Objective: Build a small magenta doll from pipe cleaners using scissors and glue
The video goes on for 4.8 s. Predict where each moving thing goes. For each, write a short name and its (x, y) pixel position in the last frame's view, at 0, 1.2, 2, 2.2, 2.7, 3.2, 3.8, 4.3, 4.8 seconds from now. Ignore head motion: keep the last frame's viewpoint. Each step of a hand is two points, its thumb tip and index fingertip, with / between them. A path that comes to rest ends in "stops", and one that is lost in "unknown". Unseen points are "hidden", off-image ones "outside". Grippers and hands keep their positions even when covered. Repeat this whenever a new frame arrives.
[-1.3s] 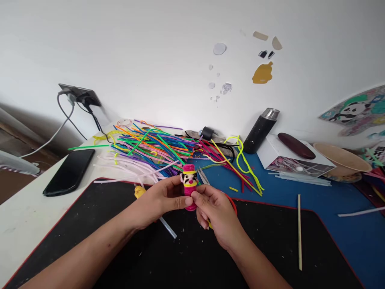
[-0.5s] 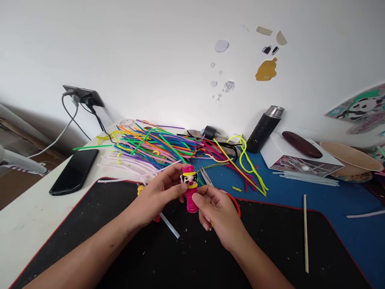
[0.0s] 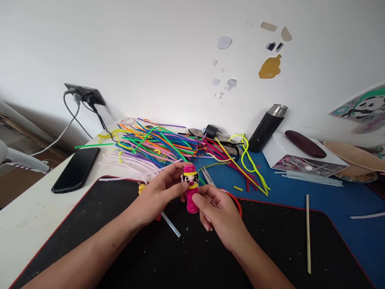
left hand: (194, 181)/(196, 170) (193, 181)/(194, 168) (203, 197)/(201, 193) (201, 194)/(199, 191) (197, 189)/(196, 187) (198, 192)/(197, 190) (200, 193)/(198, 193) (200, 192)/(198, 193) (204, 196)/(200, 196)
right hand: (192, 191)/(193, 199) (191, 193)/(192, 201) (195, 187)/(196, 197) (195, 188)/(196, 199) (201, 184)/(198, 198) (207, 181)/(203, 197) (205, 181)/(204, 198) (208, 180)/(208, 198) (206, 180)/(209, 201)

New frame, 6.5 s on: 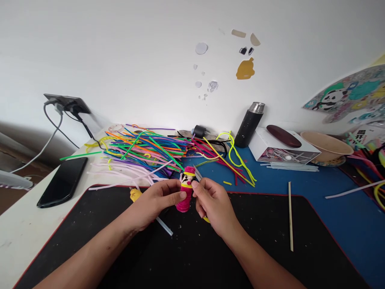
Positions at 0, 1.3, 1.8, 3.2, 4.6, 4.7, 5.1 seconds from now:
magenta pipe cleaner doll: (186, 189) (184, 185) (186, 187) (178, 177) stops
left hand: (191, 194)/(188, 195) (189, 189)/(190, 190) (191, 193)/(189, 194) (183, 183)/(184, 181) (181, 184)/(182, 185) (181, 183)/(182, 185) (176, 174)/(182, 184)
right hand: (191, 179)/(197, 197) (189, 181)/(195, 199) (187, 183)/(195, 201) (186, 183)/(186, 193) (180, 189)/(181, 195) stops

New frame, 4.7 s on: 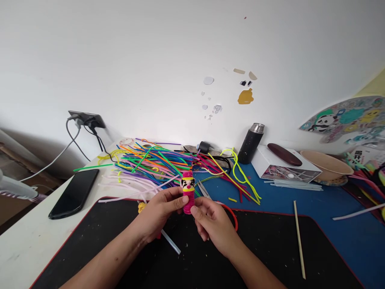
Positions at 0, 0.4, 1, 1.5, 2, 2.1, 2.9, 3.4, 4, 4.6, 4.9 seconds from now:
magenta pipe cleaner doll: (188, 192) (189, 192) (189, 193) (189, 193) (188, 195) (188, 195) (187, 196) (186, 198) (189, 193) (170, 172) (168, 170)
left hand: (192, 197)/(191, 200) (188, 188)/(192, 199) (186, 186)/(193, 198) (187, 187)/(192, 199) (186, 186)/(190, 199) (186, 186)/(191, 199) (186, 187)/(190, 201) (186, 188)/(190, 199) (190, 195)/(192, 196) (177, 179)/(178, 184) (174, 177)/(175, 183)
right hand: (190, 204)/(188, 210) (190, 204)/(191, 211) (189, 204)/(190, 211) (189, 206)/(190, 213) (188, 207)/(189, 214) (187, 207)/(188, 214) (185, 208)/(187, 216) (184, 210)/(187, 217) (190, 204)/(191, 213) (194, 199)/(190, 205) (192, 200)/(189, 207)

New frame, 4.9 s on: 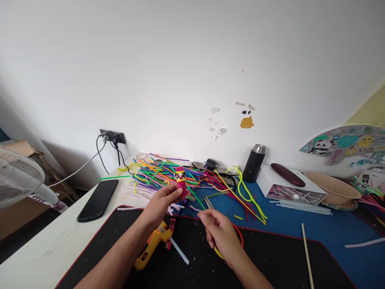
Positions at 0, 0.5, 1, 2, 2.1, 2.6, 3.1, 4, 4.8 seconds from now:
magenta pipe cleaner doll: (181, 182) (183, 184) (190, 190) (207, 198) (207, 198) (201, 202) (198, 208) (198, 219) (200, 220)
left hand: (187, 188)/(186, 194) (189, 189)/(189, 194) (194, 198)/(193, 201) (195, 199)/(193, 194) (194, 199)/(191, 195) (202, 216)/(198, 221) (197, 225)/(192, 229) (195, 239)/(189, 243) (196, 239)/(189, 242)
right hand: (201, 211)/(198, 219) (200, 212)/(197, 221) (202, 211)/(198, 216) (205, 207)/(205, 215) (205, 206)/(205, 215) (200, 211)/(200, 222) (196, 221)/(197, 231) (198, 232)/(204, 243) (199, 233)/(205, 243)

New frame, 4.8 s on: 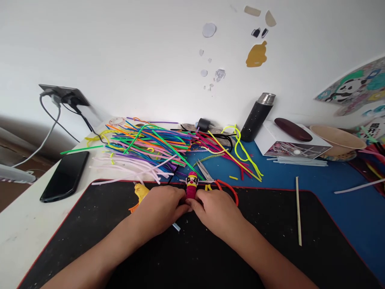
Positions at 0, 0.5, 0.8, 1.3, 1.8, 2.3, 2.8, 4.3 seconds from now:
magenta pipe cleaner doll: (192, 186) (192, 188) (193, 189) (192, 190) (192, 194) (192, 197) (194, 200) (194, 200)
yellow hot glue gun: (141, 193) (141, 193) (141, 193) (141, 193) (141, 193) (143, 207) (119, 190) (214, 183)
left hand: (188, 204)/(181, 207) (179, 192)/(176, 196) (153, 172)/(152, 174) (156, 179)/(151, 182) (136, 190)/(126, 191) (139, 227)/(134, 220) (116, 215)/(106, 207) (200, 212)/(199, 220)
right hand: (190, 199)/(198, 206) (189, 200)/(196, 207) (189, 195)/(195, 207) (187, 194)/(195, 209) (195, 190)/(202, 205) (196, 190)/(206, 205) (205, 185)/(209, 200) (202, 195)/(187, 199)

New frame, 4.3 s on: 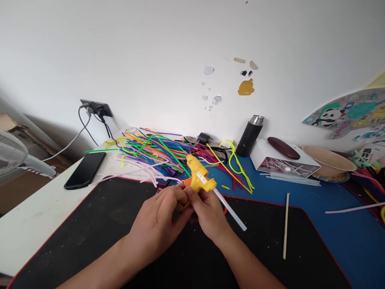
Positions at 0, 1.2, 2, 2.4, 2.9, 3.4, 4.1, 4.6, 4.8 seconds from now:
yellow hot glue gun: (198, 178) (212, 173) (186, 155) (247, 183) (274, 224) (265, 205) stops
left hand: (185, 201)/(184, 206) (165, 154)/(161, 152) (182, 175)/(178, 177) (227, 186)/(224, 185) (251, 219)/(249, 214) (243, 181)/(244, 173) (185, 202)/(196, 170) (188, 202)/(191, 177) (189, 205)/(192, 177)
right hand: (187, 184)/(177, 193) (200, 174)/(190, 183) (179, 189)/(177, 182) (139, 253)/(159, 240) unknown

